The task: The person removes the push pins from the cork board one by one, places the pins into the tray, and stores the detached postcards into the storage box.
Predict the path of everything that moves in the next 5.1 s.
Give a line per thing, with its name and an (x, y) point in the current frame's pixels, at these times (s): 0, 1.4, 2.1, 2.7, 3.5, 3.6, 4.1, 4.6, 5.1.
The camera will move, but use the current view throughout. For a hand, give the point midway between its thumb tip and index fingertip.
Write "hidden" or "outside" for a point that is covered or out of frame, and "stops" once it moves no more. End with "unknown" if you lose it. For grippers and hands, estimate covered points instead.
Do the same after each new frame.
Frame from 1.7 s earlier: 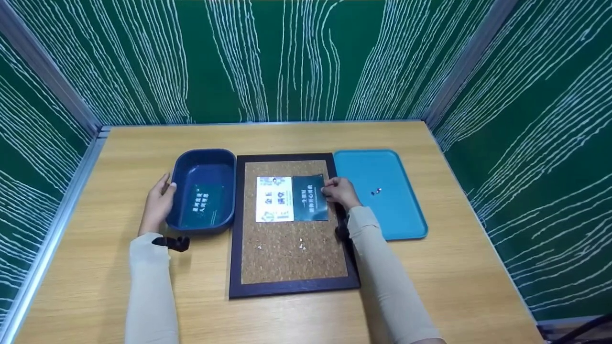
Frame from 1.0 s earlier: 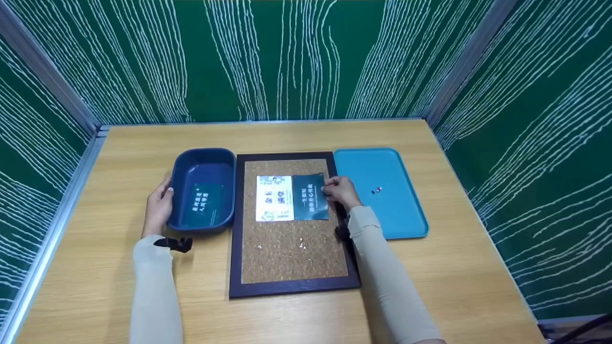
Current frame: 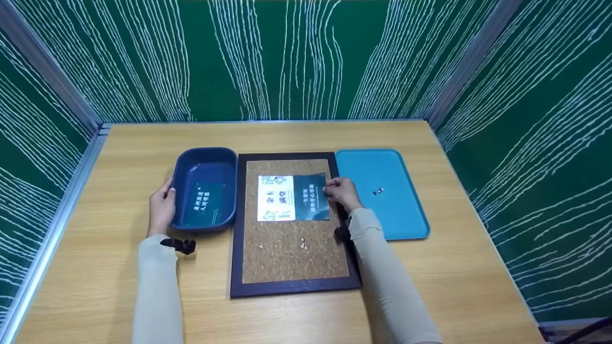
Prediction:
dark green postcard with white text: (312, 197) (313, 193) (305, 186) (287, 181) (264, 179) (258, 179) (239, 180) (225, 184) (216, 188)
right hand: (336, 186) (340, 180) (332, 173) (316, 169) (292, 168) (288, 168) (269, 168) (256, 172) (247, 175)

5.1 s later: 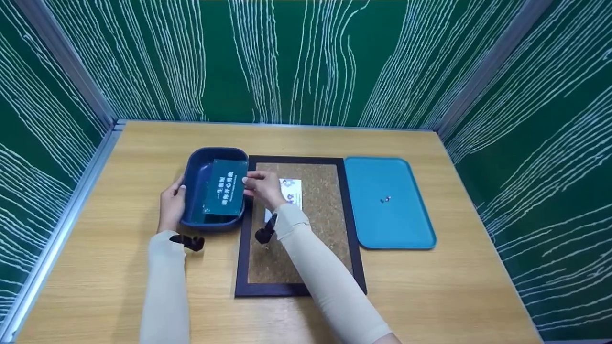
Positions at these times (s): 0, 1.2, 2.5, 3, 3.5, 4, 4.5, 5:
dark green postcard with white text: (226, 187) (217, 196) (215, 201) stops
left hand: (195, 177) (196, 177) (196, 177) (196, 177) (196, 177) (197, 176) (214, 166) (257, 167)
right hand: (256, 176) (245, 184) (246, 185) (244, 186) (244, 184) (248, 181) (263, 175) (285, 174)

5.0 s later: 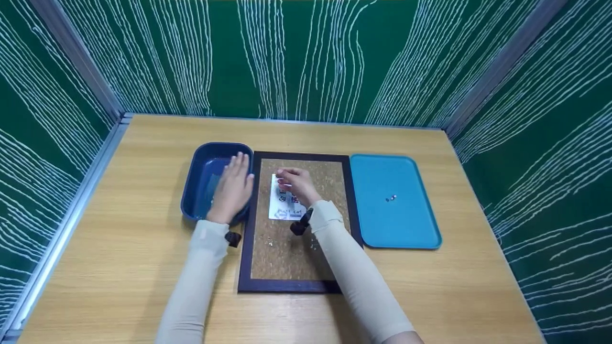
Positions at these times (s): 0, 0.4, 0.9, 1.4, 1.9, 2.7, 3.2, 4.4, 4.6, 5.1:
left hand: (262, 163) (286, 172) (299, 185) (304, 191) (305, 195) stops
right hand: (290, 170) (299, 172) (306, 174) (306, 176) (303, 177) (303, 178) stops

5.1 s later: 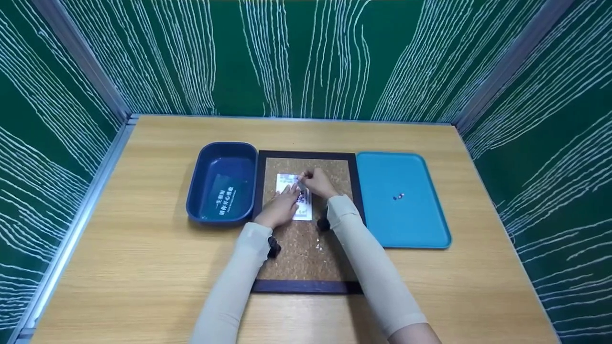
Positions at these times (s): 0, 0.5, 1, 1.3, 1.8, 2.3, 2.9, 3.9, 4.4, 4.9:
small metal push pin: (300, 178) (307, 177) (315, 178) (326, 178) (342, 179) (356, 177) (372, 181) (388, 187) (393, 191) (397, 193)
right hand: (313, 178) (320, 176) (329, 177) (340, 177) (357, 177) (370, 177) (385, 180) (401, 186) (407, 187) (412, 190)

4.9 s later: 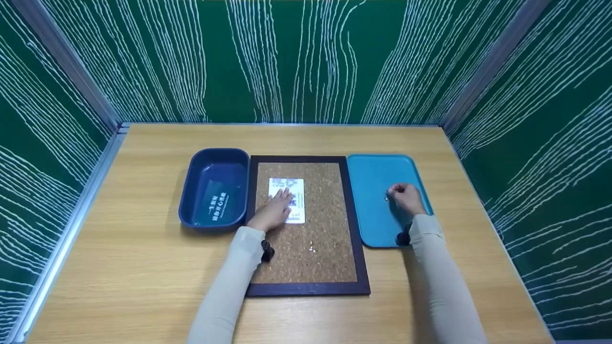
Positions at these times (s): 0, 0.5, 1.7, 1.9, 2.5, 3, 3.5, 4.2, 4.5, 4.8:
right hand: (401, 190) (402, 192) (401, 181) (397, 177) (375, 172) (357, 172) (341, 175) (326, 181) (323, 183) (322, 184)

